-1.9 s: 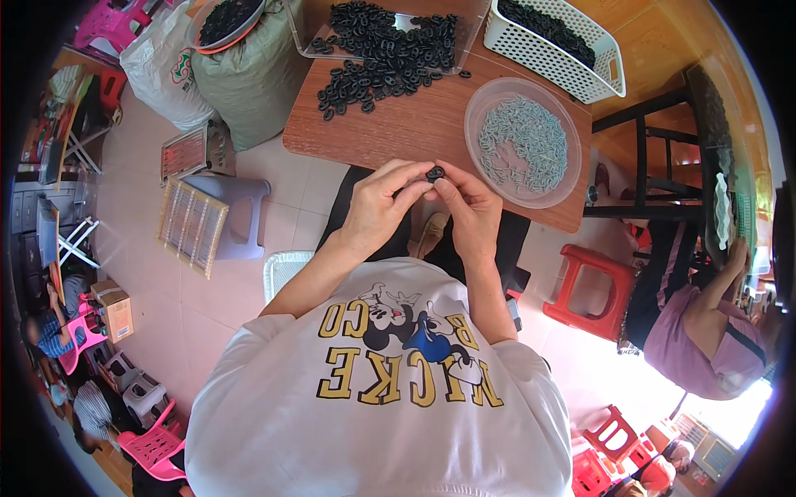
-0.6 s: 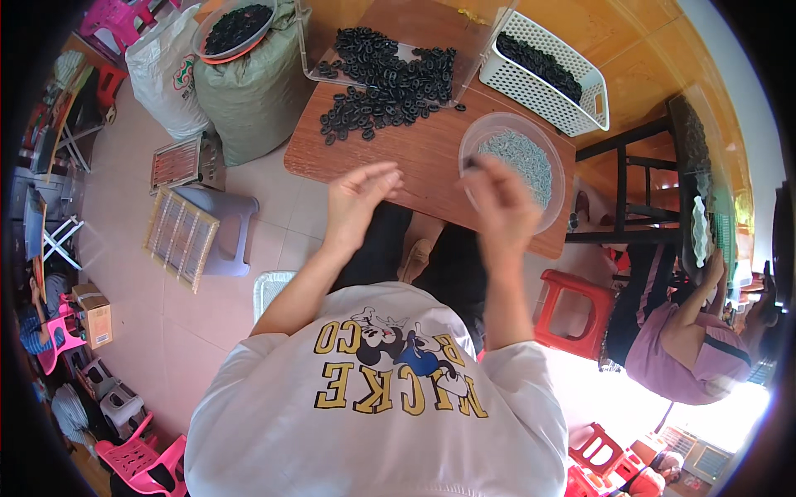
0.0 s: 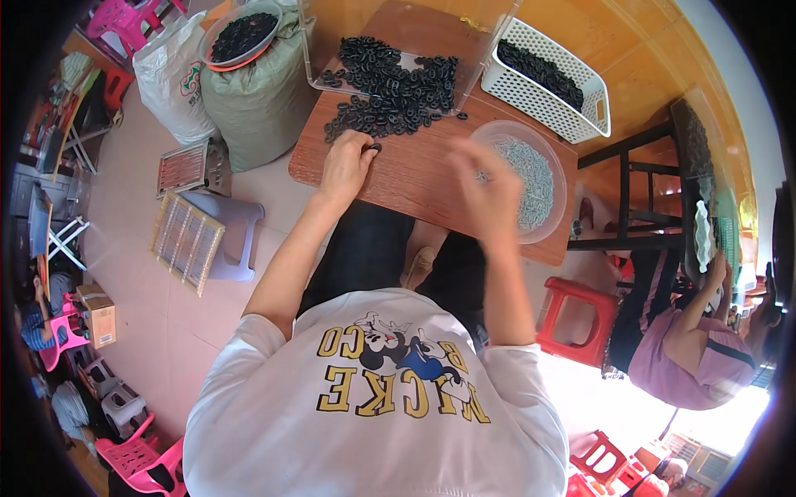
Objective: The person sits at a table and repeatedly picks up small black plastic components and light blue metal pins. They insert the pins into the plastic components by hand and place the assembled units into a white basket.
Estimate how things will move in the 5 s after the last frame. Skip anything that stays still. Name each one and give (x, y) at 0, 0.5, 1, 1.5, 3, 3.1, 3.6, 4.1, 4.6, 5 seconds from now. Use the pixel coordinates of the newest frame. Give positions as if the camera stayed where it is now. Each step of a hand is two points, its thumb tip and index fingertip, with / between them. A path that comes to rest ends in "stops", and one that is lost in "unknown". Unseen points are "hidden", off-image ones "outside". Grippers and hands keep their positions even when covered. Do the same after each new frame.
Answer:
black oval plastic shell: (374, 147) (394, 159) (366, 143) hidden (397, 158) stops
small black plastic insert: hidden hidden hidden hidden (487, 228) (478, 224) (461, 217) (461, 221) (453, 218) (444, 221)
left hand: (374, 150)/(367, 140) (387, 161)/(389, 155) (362, 147)/(364, 142) (392, 162)/(391, 150) (467, 203)/(471, 201) (458, 203)/(462, 200) (448, 210)/(451, 200) (449, 216)/(452, 208) (443, 215)/(444, 201) (437, 218)/(437, 202)
right hand: (463, 156)/(464, 141) (401, 169)/(399, 161) (382, 181)/(381, 170) (404, 222)/(408, 216) (491, 235)/(489, 222) (482, 230)/(480, 217) (465, 224)/(464, 214) (463, 228)/(463, 219) (455, 224)/(454, 217) (444, 226)/(444, 221)

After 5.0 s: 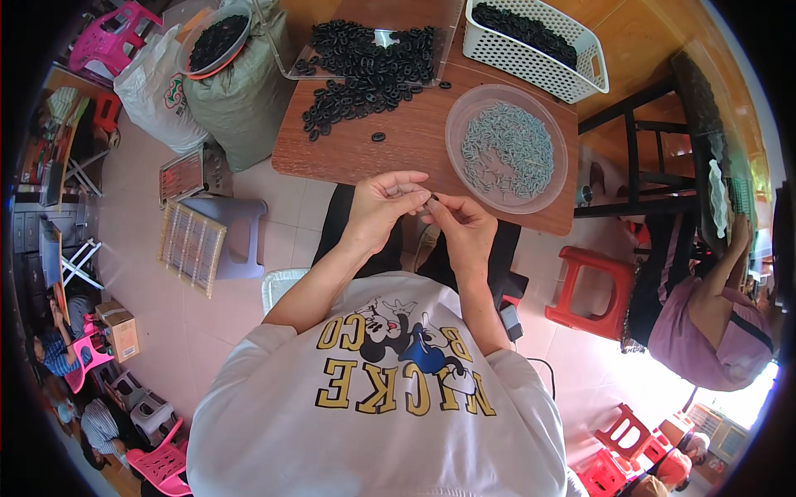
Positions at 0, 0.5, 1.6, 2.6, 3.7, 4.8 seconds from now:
black oval plastic shell: (378, 137) (378, 137) (413, 164) (419, 182) hidden hidden
small black plastic insert: (433, 198) (431, 188) (419, 176) hidden hidden hidden
left hand: (423, 195)/(424, 178) (376, 138)/(372, 126) (404, 172)/(407, 160) (408, 194)/(414, 172) (368, 199)/(375, 188) (379, 177)/(382, 167)
right hand: (432, 203)/(433, 198) (435, 194)/(436, 188) (426, 179)/(427, 173) (423, 192)/(423, 173) (386, 110)/(386, 101) (394, 175)/(392, 158)

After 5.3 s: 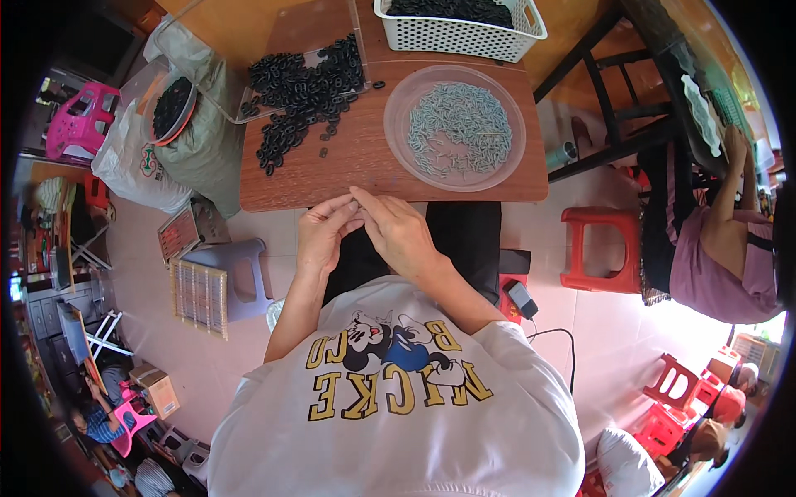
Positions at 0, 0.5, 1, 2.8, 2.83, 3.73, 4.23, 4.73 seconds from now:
small black plastic insert: (356, 203) (408, 189) (493, 207) (424, 204) (425, 204) (414, 202) (407, 209) (403, 200)
left hand: (351, 204)/(357, 197) (399, 192)/(404, 186) (437, 161)/(441, 156) (410, 203)/(411, 189) (410, 204)/(412, 189) (399, 202)/(401, 181) (396, 210)/(399, 188) (338, 137)/(326, 125)
right hand: (370, 217)/(362, 190) (417, 196)/(414, 188) (500, 209)/(497, 202) (425, 210)/(425, 202) (425, 211)/(425, 203) (414, 209)/(416, 203) (406, 215)/(407, 211) (403, 208)/(405, 202)

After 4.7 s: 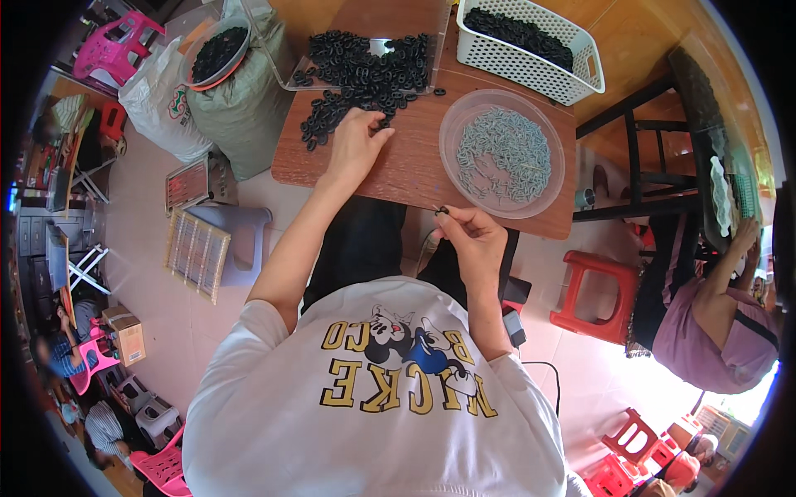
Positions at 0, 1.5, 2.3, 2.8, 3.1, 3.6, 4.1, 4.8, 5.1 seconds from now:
black oval plastic shell: (384, 122) (419, 179) (421, 186) (420, 195) (512, 125) hidden hidden hidden hidden
left hand: (389, 131)/(379, 117) (406, 184)/(411, 173) (410, 203)/(418, 179) (407, 208)/(416, 187) (390, 200)/(390, 169) (400, 222)/(405, 203) (382, 227)/(387, 211) (377, 226)/(382, 212) (371, 213)/(376, 200)
right hand: (442, 218)/(444, 213) (423, 189)/(424, 175) (424, 196)/(421, 177) (423, 205)/(423, 186) (513, 136)/(524, 119) (418, 100)/(421, 90) (393, 140)/(392, 130) (381, 137)/(388, 129) (381, 148)/(382, 140)

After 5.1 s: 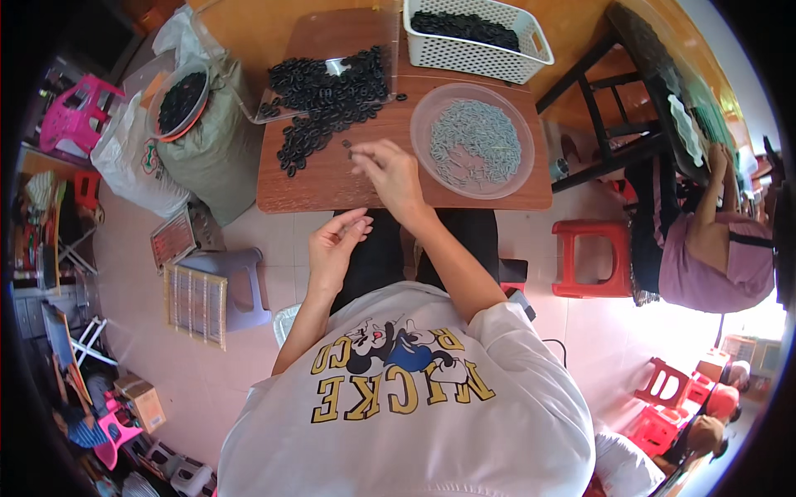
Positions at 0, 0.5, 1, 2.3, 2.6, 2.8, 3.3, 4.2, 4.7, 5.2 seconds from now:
small black plastic insert: (351, 154) (421, 246) hidden hidden hidden hidden hidden (435, 257) (474, 217) hidden
light blue metal pin: hidden hidden hidden hidden hidden hidden hidden (492, 162) (463, 152) (453, 151)
left hand: (362, 224)/(364, 210) (440, 178)/(441, 171) (473, 168)/(476, 163) (480, 175)/(481, 170) (480, 177)/(480, 174) (479, 176)/(480, 173) (484, 180)/(486, 179) (486, 164)/(486, 163) (456, 146)/(457, 145) (443, 150)/(444, 146)
right hand: (359, 159)/(358, 152) (428, 247)/(424, 236) (436, 255)/(435, 250) (436, 254)/(429, 246) unknown

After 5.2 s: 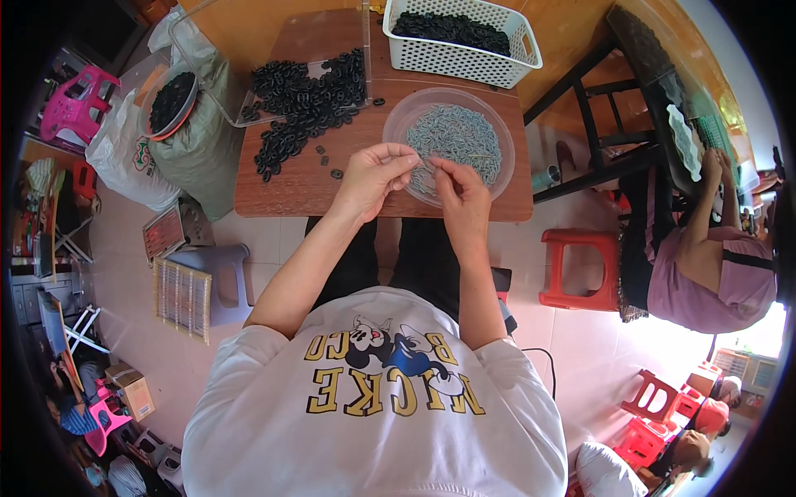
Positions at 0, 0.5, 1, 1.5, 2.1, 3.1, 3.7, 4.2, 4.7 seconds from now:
light blue metal pin: (423, 159) (421, 165) hidden hidden (365, 196) (358, 207) hidden hidden hidden
left hand: (412, 158)/(414, 154) (413, 163)/(414, 161) (392, 157)/(391, 150) (341, 152)/(341, 144) (359, 203)/(361, 190) (344, 203)/(345, 195) (351, 212)/(350, 199) (350, 212)/(350, 199) (337, 181)/(334, 166)
right hand: (437, 172)/(435, 166) (426, 171)/(421, 170) (441, 173)/(442, 169) (406, 201)/(408, 195) (373, 201)/(367, 201) (368, 206)/(364, 197) (366, 215)/(365, 209) (366, 217)/(366, 211) (377, 208)/(376, 202)

